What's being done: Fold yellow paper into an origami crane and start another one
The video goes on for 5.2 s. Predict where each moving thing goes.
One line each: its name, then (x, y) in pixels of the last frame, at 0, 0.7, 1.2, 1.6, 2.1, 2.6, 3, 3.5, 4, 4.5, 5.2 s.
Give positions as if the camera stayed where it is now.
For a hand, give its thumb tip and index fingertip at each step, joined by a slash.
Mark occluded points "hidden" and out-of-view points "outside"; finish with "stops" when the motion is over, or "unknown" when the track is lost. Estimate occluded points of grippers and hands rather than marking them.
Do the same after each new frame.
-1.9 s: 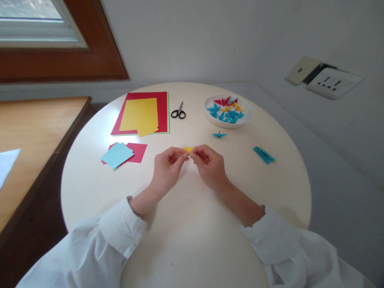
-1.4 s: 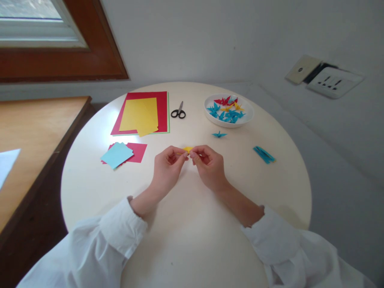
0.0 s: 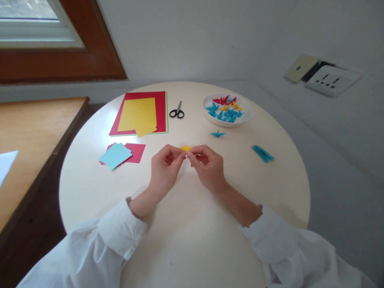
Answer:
left hand: (186, 153)/(183, 156) (186, 153)/(180, 153) (185, 153)/(176, 152) (189, 154)/(177, 148) (189, 152)/(186, 160) (187, 152)/(182, 162) (186, 152)/(184, 160) (190, 153)/(191, 157) (184, 151)/(183, 155) (184, 154)/(182, 149) (190, 153)/(186, 153)

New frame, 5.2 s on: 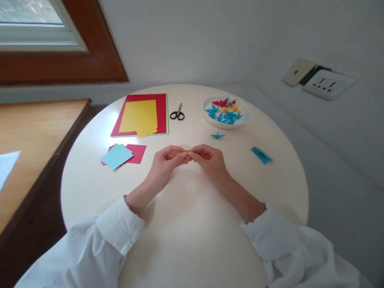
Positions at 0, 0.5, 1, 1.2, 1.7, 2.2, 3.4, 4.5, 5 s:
left hand: (190, 154)/(186, 153) (190, 154)/(186, 154) (190, 154)/(187, 154) (188, 153)/(187, 155) (188, 154)/(186, 156) (188, 155)/(185, 156) (189, 155)/(181, 156) (185, 153)/(184, 163) (184, 153)/(183, 163)

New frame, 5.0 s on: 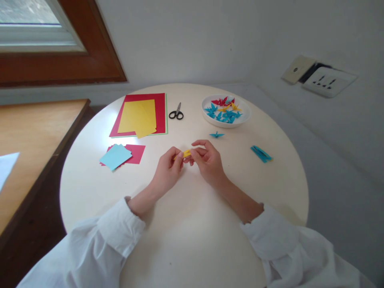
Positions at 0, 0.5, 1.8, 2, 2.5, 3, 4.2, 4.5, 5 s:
small folded yellow origami paper: (187, 154) (189, 160) (190, 161) (190, 161) (190, 156) (188, 150) (186, 154) stops
left hand: (183, 152)/(182, 162) (192, 156)/(187, 167) (192, 154)/(186, 169) (192, 155)/(186, 169) (188, 153)/(183, 166) (185, 151)/(185, 158) (186, 156)/(186, 157) stops
right hand: (188, 150)/(193, 147) (187, 151)/(194, 168) (191, 150)/(195, 172) (192, 150)/(195, 172) (194, 147)/(195, 167) (185, 154)/(188, 154) stops

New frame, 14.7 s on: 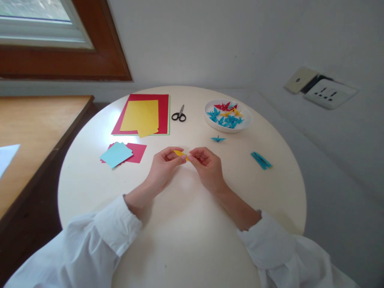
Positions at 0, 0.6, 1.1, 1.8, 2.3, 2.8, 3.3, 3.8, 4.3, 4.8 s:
left hand: (188, 156)/(185, 153) (186, 155)/(184, 155) (186, 156)/(183, 153) (186, 156)/(184, 153) (184, 154)/(175, 149) (188, 157)/(182, 153) (187, 154)/(184, 150) (185, 154)/(180, 154) (190, 157)/(186, 162) (188, 159)/(182, 168)
right hand: (187, 156)/(190, 154) (184, 158)/(187, 155) (184, 159)/(189, 153) (185, 159)/(189, 151) (186, 160)/(188, 150) (187, 156)/(190, 168) (189, 156)/(191, 169) stops

